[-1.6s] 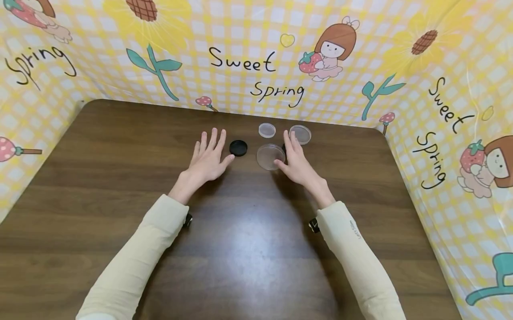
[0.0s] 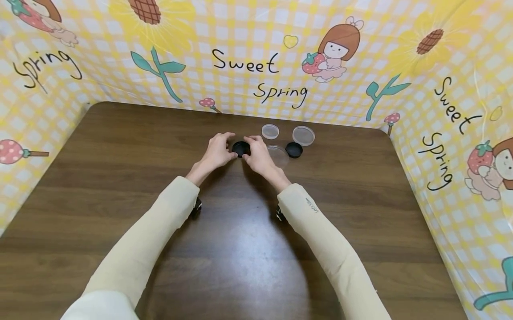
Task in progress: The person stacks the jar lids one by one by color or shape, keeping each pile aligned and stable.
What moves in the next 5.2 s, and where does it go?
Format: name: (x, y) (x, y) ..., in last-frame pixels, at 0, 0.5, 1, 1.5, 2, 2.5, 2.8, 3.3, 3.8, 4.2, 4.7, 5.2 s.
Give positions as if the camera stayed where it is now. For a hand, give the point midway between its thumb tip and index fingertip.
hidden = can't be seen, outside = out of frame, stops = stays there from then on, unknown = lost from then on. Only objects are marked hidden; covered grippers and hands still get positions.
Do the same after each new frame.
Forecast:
black jar lid: (240, 148) (240, 149) (240, 149) (240, 150) (239, 158) (242, 170) (243, 180) (243, 183) stops
left hand: (228, 145) (229, 150) (229, 149) (229, 150) (229, 158) (231, 171) (232, 180) stops
right hand: (237, 146) (235, 147) (234, 149) (235, 150) (236, 157) (238, 171) (240, 180) (240, 184) stops

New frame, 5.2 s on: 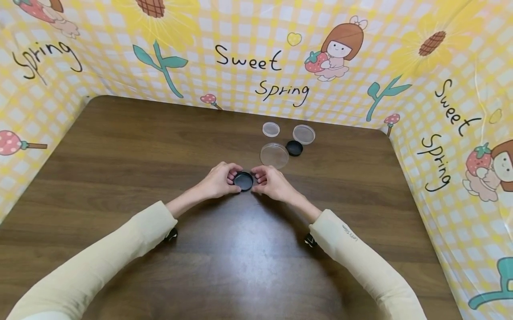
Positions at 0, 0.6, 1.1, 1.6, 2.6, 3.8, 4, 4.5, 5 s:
left hand: (233, 180) (241, 167) (259, 155) (280, 139) (285, 141) stops
right hand: (244, 180) (264, 179) (287, 165) (291, 154) (292, 149) (294, 148) stops

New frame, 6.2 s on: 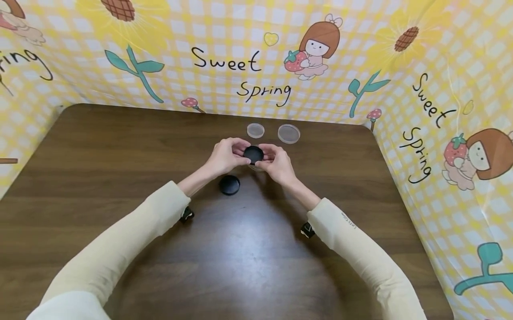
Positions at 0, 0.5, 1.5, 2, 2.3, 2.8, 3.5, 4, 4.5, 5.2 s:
black jar lid: (253, 155) (239, 164) (228, 182) stops
left hand: (242, 154) (228, 163) (218, 181) (218, 181) (218, 181) (216, 182) (213, 168) (217, 155) (235, 152) (243, 155)
right hand: (249, 155) (236, 164) (226, 182) (226, 181) (226, 181) (227, 181) (241, 178) (270, 160) (265, 157) (257, 156)

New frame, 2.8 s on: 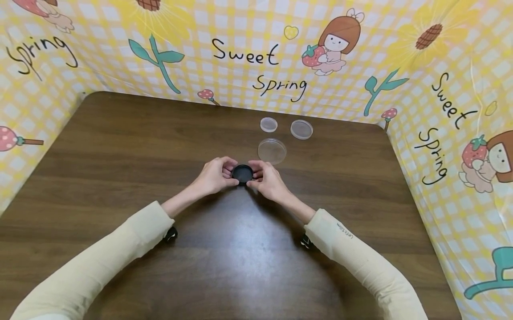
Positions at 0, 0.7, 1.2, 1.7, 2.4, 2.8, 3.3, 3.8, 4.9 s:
large clear lid: (272, 151) (272, 151) (272, 151) (272, 151) (273, 150) (271, 150) (271, 150) (273, 150) (289, 170)
left hand: (230, 173) (227, 159) (230, 147) (248, 145) (256, 148) (254, 149) (254, 149) (256, 148) (273, 167)
right hand: (240, 173) (254, 171) (283, 155) (278, 151) (270, 150) (268, 150) (268, 150) (272, 150) (290, 170)

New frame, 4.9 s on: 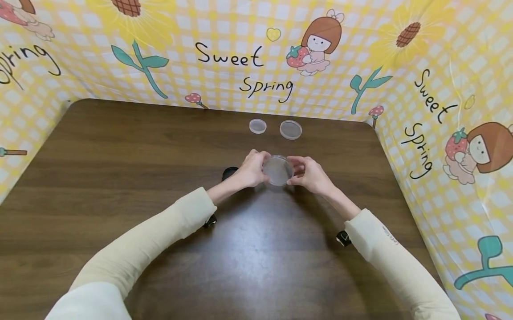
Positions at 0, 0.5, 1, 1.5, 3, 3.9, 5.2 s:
large clear lid: (277, 170) (280, 177) (280, 180) stops
left hand: (262, 168) (265, 176) (264, 179) (263, 180) (265, 159) (276, 133) (278, 131)
right hand: (279, 170) (280, 177) (279, 179) (279, 181) (283, 168) (293, 137) (286, 131)

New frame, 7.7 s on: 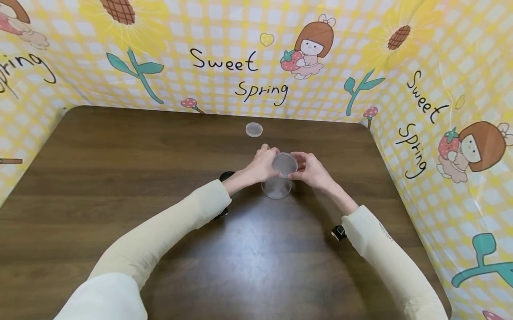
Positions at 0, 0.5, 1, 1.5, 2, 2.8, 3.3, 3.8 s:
medium translucent lid: (285, 164) (282, 177) (279, 182) stops
left hand: (272, 165) (269, 177) (266, 181) stops
right hand: (281, 165) (278, 177) (276, 182) stops

